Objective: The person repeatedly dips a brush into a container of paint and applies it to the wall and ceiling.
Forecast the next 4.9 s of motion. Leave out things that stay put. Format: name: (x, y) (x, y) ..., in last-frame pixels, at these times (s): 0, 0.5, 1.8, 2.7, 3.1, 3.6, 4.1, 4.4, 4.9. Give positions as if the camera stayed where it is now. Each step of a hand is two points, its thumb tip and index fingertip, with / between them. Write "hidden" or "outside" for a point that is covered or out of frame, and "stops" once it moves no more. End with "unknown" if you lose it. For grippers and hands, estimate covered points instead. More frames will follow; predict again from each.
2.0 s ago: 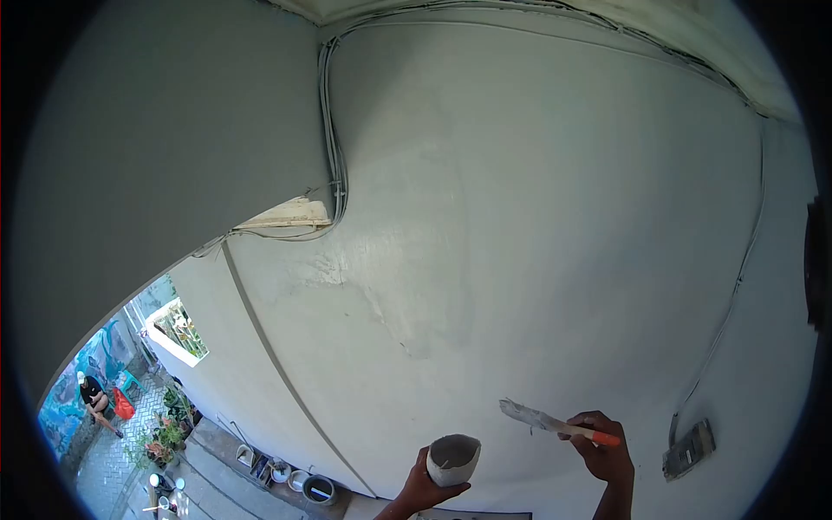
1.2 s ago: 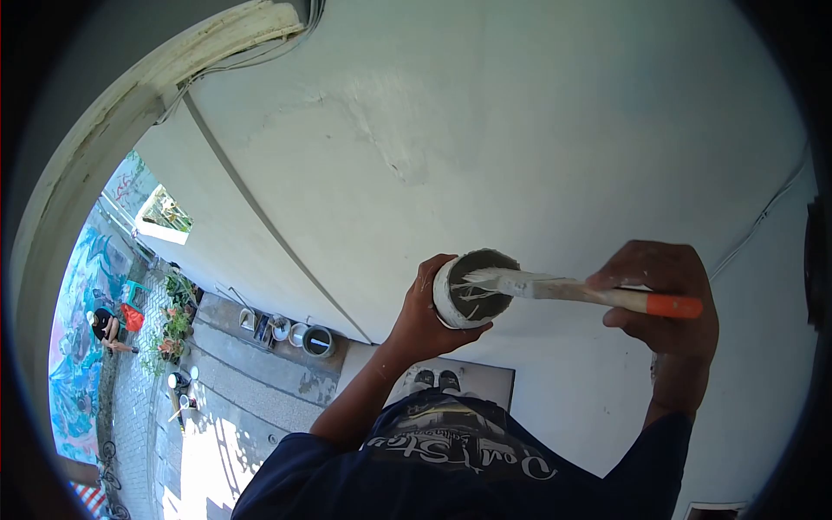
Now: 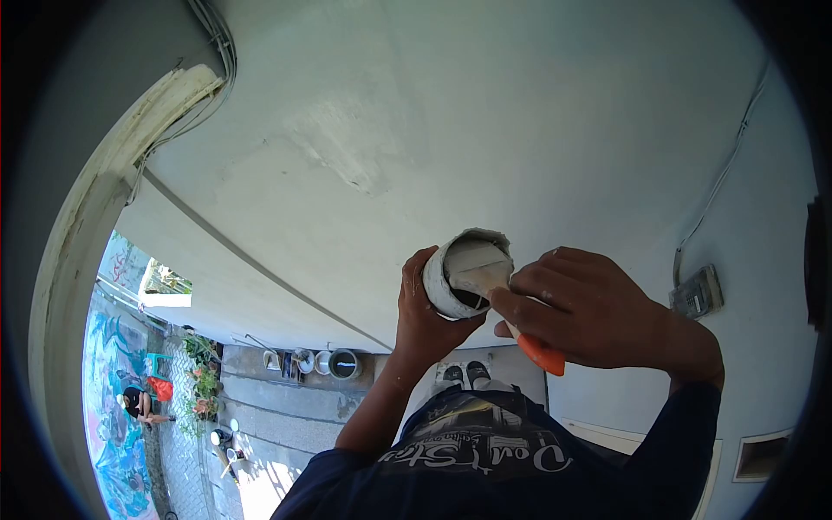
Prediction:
white plastic paint container: (465, 274) (464, 262) (466, 232) (407, 249) (400, 251) (398, 255) (398, 263) (398, 275) (387, 272)
paintbrush with orange-tipped handle: (498, 291) (504, 272) (589, 97) hidden hidden hidden hidden outside outside
left hand: (488, 307)/(438, 248) (489, 293)/(435, 236) (494, 276)/(440, 207) (439, 279)/(384, 236) (433, 281)/(379, 240) (429, 283)/(379, 243) (428, 294)/(379, 251) (426, 304)/(380, 262) (416, 302)/(371, 260)
right hand: (512, 330)/(493, 298) (522, 315)/(503, 289) (658, 79)/(625, 78) unknown

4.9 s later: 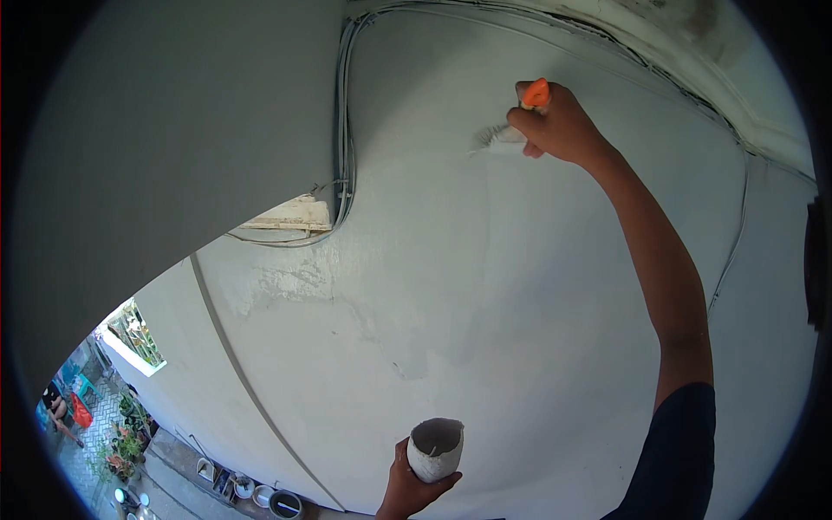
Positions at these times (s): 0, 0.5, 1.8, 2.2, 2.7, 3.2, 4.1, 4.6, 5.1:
white plastic paint container: (435, 450) (444, 451) (472, 449) (510, 445) (532, 461) (525, 464) (518, 437) (521, 421) (525, 418)
paintbrush with orange-tipped handle: (517, 125) (529, 131) (598, 399) (621, 411) (602, 439) (585, 453) (593, 377) (592, 371) (595, 341)
left hand: (460, 474)/(421, 438) (468, 476)/(428, 437) (493, 473)/(451, 432) (519, 466)/(489, 419) (536, 483)/(520, 428) (532, 480)/(518, 430) (536, 458)/(506, 411) (543, 449)/(508, 400) (544, 448)/(507, 401)
right hand: (512, 111)/(523, 116) (522, 122)/(539, 128) (622, 404)/(630, 394) (646, 418)/(662, 388) (606, 453)/(607, 434) (591, 456)/(583, 447) (613, 367)/(613, 348) (618, 353)/(612, 340) (627, 320)/(619, 316)

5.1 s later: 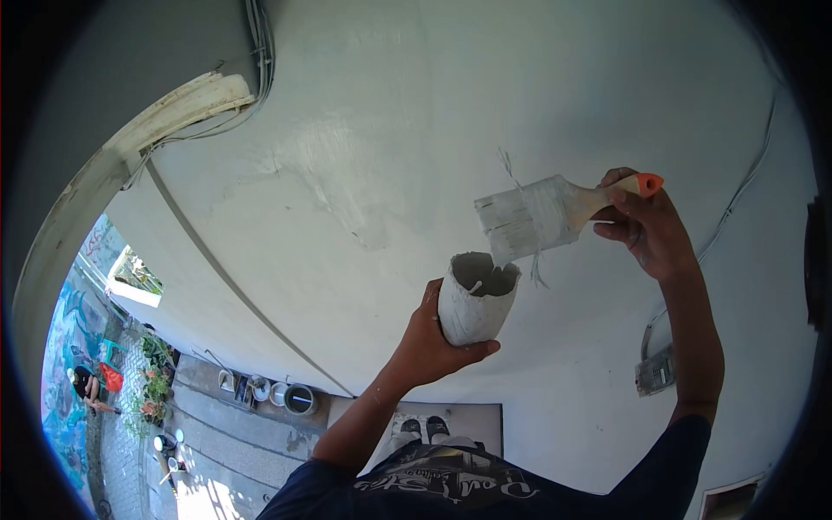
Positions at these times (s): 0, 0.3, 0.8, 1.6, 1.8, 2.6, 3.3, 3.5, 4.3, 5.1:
white plastic paint container: (477, 300) (473, 290) (475, 284) (469, 256) (475, 258) (465, 261) (442, 304) (424, 301) (418, 299) (435, 304)
paintbrush with orange-tipped handle: (568, 209) (556, 229) (564, 189) (561, 182) (560, 169) (597, 32) outside outside hidden outside
left hand: (498, 345)/(459, 276) (497, 334)/(457, 268) (497, 334)/(460, 267) (489, 316)/(453, 226) (493, 323)/(460, 231) (484, 322)/(448, 240) (458, 353)/(430, 292) (441, 345)/(412, 291) (436, 342)/(407, 290) (451, 348)/(422, 291)
right hand: (614, 187)/(604, 181) (600, 204)/(592, 194) (612, 172)/(597, 169) (602, 157)/(599, 142) (596, 153)/(595, 131) (648, 39)/(646, 23) outside outside unknown

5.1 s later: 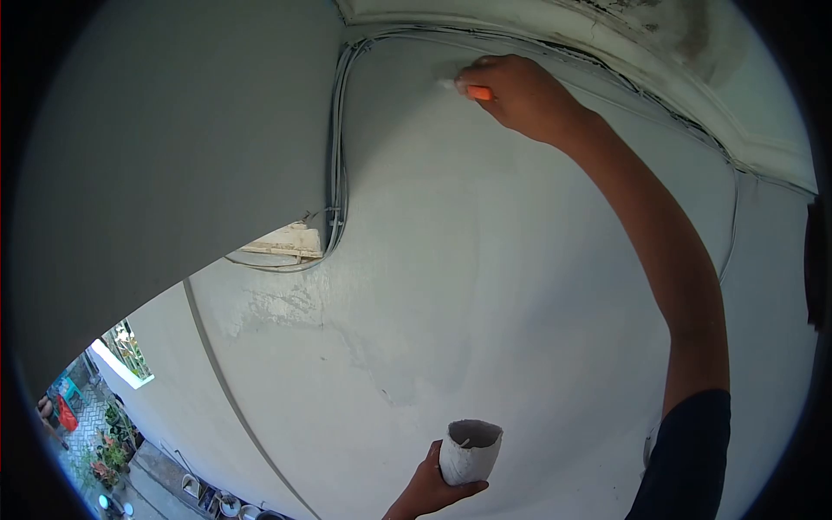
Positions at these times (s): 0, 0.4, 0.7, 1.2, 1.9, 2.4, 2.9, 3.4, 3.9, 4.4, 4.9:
white plastic paint container: (471, 452) (476, 451) (465, 460) (465, 459) (473, 458) (482, 451) (487, 451) (497, 444) (499, 439) (496, 438) (492, 438)
paintbrush with orange-tipped handle: (464, 88) (508, 79) (540, 139) (531, 165) (523, 84) (547, 117) (563, 164) (552, 150) (515, 82) (504, 65) (512, 48)
left hand: (488, 483)/(456, 443) (494, 482)/(461, 442) (482, 492)/(450, 450) (483, 492)/(453, 450) (490, 490)/(459, 445) (502, 482)/(470, 443) (506, 482)/(473, 442) (515, 475)/(484, 435) (515, 470)/(486, 430) (512, 467)/(481, 429) (509, 469)/(477, 428)
right hand: (486, 92)/(467, 86) (516, 88)/(505, 79) (544, 141)/(537, 137) (542, 168)/(535, 167) (527, 94)/(522, 91) (553, 117)/(548, 114) (572, 171)/(566, 167) (560, 152)/(554, 146) (517, 86)/(511, 78) (508, 71)/(506, 65) (528, 43)/(525, 40)

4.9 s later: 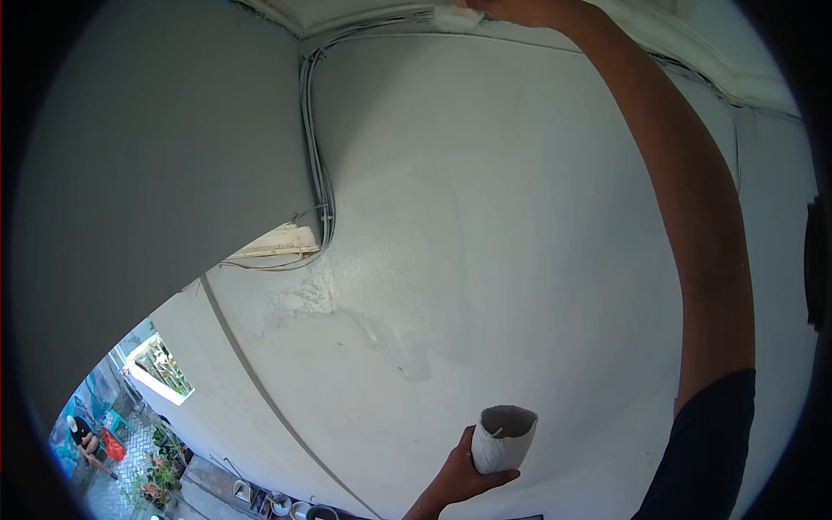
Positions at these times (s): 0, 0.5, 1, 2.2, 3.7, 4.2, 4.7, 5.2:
paintbrush with orange-tipped handle: (459, 14) (460, 32) (436, 23) (495, 163) (463, 145) (492, 298) (525, 105) (524, 313)
right hand: (476, 3)/(473, 1) (474, 34)/(468, 25) (450, 28)/(437, 22) (515, 183)/(499, 176) (467, 148)/(460, 142) (506, 318)/(496, 317) (536, 112)/(524, 104) (540, 339)/(526, 331)

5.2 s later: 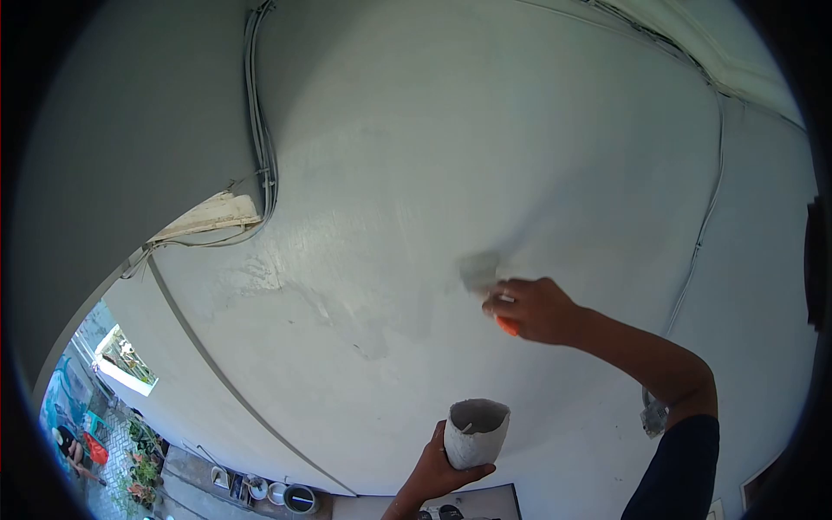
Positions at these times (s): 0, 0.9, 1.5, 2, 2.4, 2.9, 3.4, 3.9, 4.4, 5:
white plastic paint container: (476, 433) (483, 434) (484, 434) (469, 445) (466, 446) (454, 465) (442, 465) (458, 459) (472, 451) (446, 450)
paintbrush with orange-tipped handle: (490, 291) (474, 84) outside (431, 122) (437, 48) (508, 359) (513, 443) (565, 379) (551, 448) (517, 454)
left hand: (493, 464)/(465, 421) (500, 466)/(471, 415) (497, 467)/(466, 417) (486, 478)/(457, 431) (485, 480)/(455, 430) (474, 497)/(447, 447) (469, 494)/(435, 450) (484, 485)/(441, 443) (491, 472)/(448, 435) (477, 466)/(430, 434)
right hand: (508, 320)/(492, 312) (499, 101)/(480, 96) outside (442, 131)/(431, 127) (451, 54)/(444, 45) (519, 372)/(511, 368) (529, 440)/(526, 440) (594, 386)/(586, 374) (574, 464)/(572, 444) (546, 469)/(541, 472)

